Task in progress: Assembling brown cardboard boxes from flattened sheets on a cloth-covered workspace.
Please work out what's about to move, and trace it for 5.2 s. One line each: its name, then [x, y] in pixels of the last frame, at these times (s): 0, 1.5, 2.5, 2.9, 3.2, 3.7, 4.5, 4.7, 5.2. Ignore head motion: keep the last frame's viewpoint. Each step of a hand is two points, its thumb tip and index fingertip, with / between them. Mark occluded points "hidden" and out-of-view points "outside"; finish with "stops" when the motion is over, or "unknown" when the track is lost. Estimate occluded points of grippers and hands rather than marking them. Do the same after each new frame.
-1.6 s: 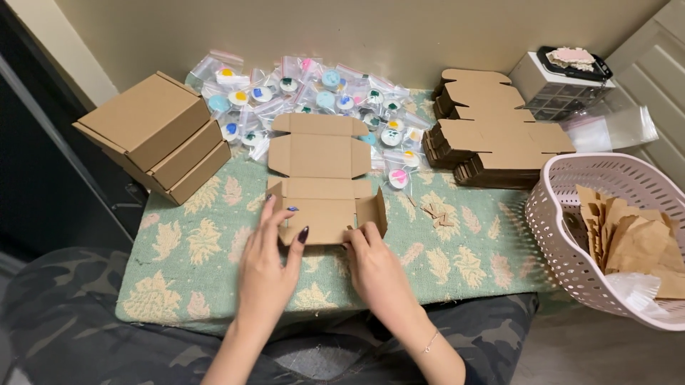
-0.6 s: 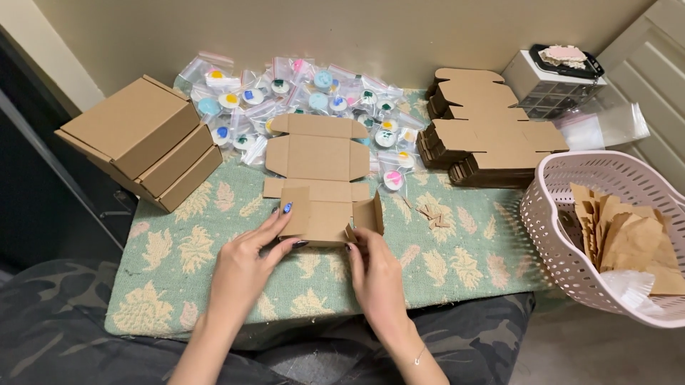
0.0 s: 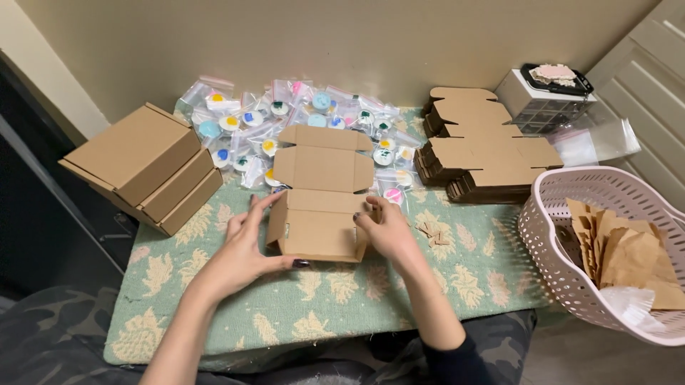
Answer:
left hand: [303, 268]/[277, 192] [299, 256]/[295, 192] [308, 255]/[294, 190] [310, 250]/[291, 196] [307, 255]/[287, 195] [309, 252]/[293, 189] [313, 256]/[290, 196] [310, 261]/[297, 199] [312, 259]/[295, 200]
right hand: [356, 218]/[370, 199] [369, 197]/[361, 194] [363, 202]/[361, 208] [363, 193]/[361, 192] [364, 189]/[367, 186] [364, 194]/[364, 188] [371, 208]/[375, 208] [389, 198]/[387, 191] [380, 209]/[372, 195]

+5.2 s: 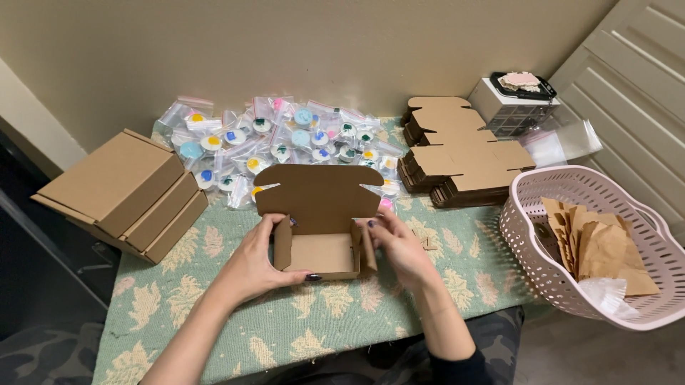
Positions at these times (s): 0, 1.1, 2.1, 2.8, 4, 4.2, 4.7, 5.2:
left hand: [309, 278]/[288, 219] [310, 279]/[289, 219] [288, 270]/[276, 217] [287, 267]/[278, 217] [300, 289]/[275, 212] [305, 281]/[243, 191] [299, 275]/[286, 215] [299, 272]/[290, 223]
right hand: [372, 222]/[364, 208] [348, 251]/[360, 229] [284, 268]/[298, 241] [286, 258]/[293, 244] [314, 248]/[316, 229] [379, 208]/[406, 184] [366, 211]/[359, 228] [351, 236]/[362, 198]

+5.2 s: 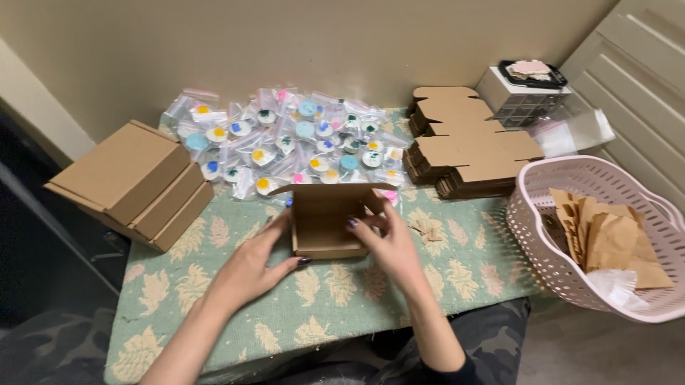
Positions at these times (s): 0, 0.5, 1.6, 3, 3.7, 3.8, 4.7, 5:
brown cardboard mailer box: [330, 222] [331, 227] [328, 238] [309, 232] [312, 242] [311, 243] [101, 133] [103, 153]
left hand: [301, 259]/[292, 211] [304, 264]/[296, 209] [295, 265]/[307, 217] [295, 245]/[263, 191] [294, 252]/[267, 235] [295, 255]/[271, 221] [130, 181]/outside [113, 198]/[2, 153]
right hand: [352, 224]/[364, 186] [367, 218]/[379, 229] [364, 268]/[353, 221] [339, 243]/[349, 194] [337, 247]/[343, 221] [338, 249]/[346, 221] [342, 238]/[359, 198] [351, 230]/[357, 208]

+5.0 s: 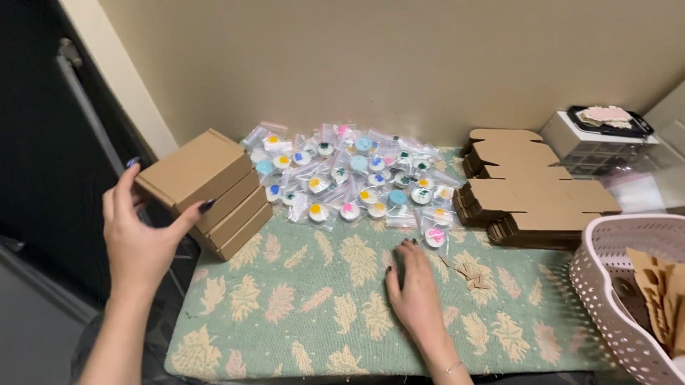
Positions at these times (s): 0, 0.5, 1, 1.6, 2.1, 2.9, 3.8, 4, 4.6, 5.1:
flat die-cut cardboard sheet: [529, 180] [529, 180] [529, 180] [529, 180] [529, 180] [534, 180] [533, 179] [533, 181] [554, 170] [355, 208]
left hand: [197, 208]/[134, 165] [208, 206]/[92, 170] [360, 257]/[342, 224] [340, 243]/[315, 211] [338, 243]/[314, 211] [334, 244]/[308, 212] [333, 243]/[307, 211] [332, 244]/[305, 211] [332, 244]/[304, 212] [285, 243]/[291, 224]
right hand: [393, 267]/[402, 246] [394, 268]/[400, 252] [475, 214]/[519, 187] [489, 210]/[501, 215] [475, 204]/[489, 203] [474, 206]/[481, 207] [478, 194]/[478, 190] [476, 195]/[477, 191] [519, 170]/[518, 167] [453, 236]/[444, 221]

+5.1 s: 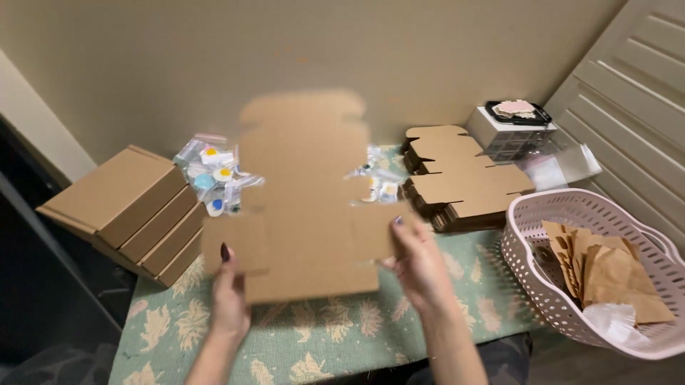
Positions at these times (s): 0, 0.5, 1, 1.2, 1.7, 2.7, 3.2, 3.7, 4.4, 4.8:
flat die-cut cardboard sheet: [305, 209] [295, 234] [301, 234] [300, 232] [302, 235] [304, 229] [297, 237] [285, 231] [265, 262] [259, 262]
left hand: [233, 254]/[239, 233] [263, 265]/[266, 258] [256, 267]/[264, 260] [258, 264]/[259, 259] [255, 268]/[261, 256] [254, 259]/[264, 254] [252, 263]/[258, 252] [171, 276]/[247, 236] [252, 281]/[271, 267] [267, 261]/[283, 253]
right hand: [398, 223]/[389, 210] [301, 266]/[303, 245] [278, 271]/[281, 252] [277, 274]/[283, 252] [276, 276]/[278, 252] [288, 269]/[270, 254] [416, 241]/[417, 239] [332, 272]/[341, 236] [307, 301]/[324, 262] [307, 301]/[321, 265]

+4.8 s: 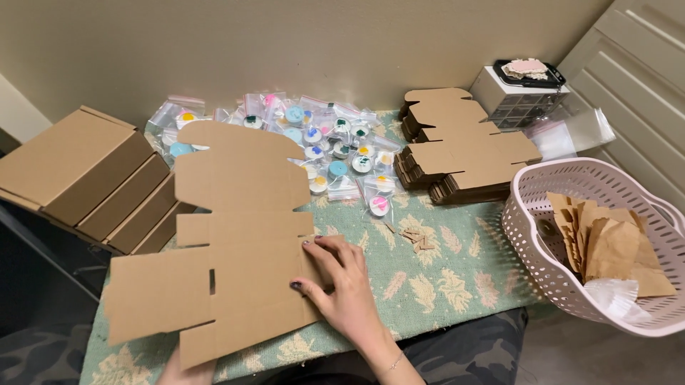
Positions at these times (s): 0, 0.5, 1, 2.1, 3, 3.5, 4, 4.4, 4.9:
flat die-cut cardboard sheet: [242, 244] [282, 197] [294, 185] [290, 192] [282, 190] [287, 220] stops
left hand: [253, 240]/[271, 230] [260, 231]/[275, 226] [257, 230]/[290, 221] [299, 239]/[309, 235] [299, 254]/[311, 248] [258, 255]/[261, 252] [261, 256]/[235, 211] [280, 271]/[279, 234] [290, 259]/[273, 225]
right hand: [295, 283]/[310, 245] [308, 243]/[319, 215] [322, 246]/[331, 232] [329, 228]/[320, 217] [355, 233]/[350, 226] [347, 248]/[354, 232] [354, 260]/[345, 217] [336, 259]/[330, 220] [324, 254]/[327, 224]

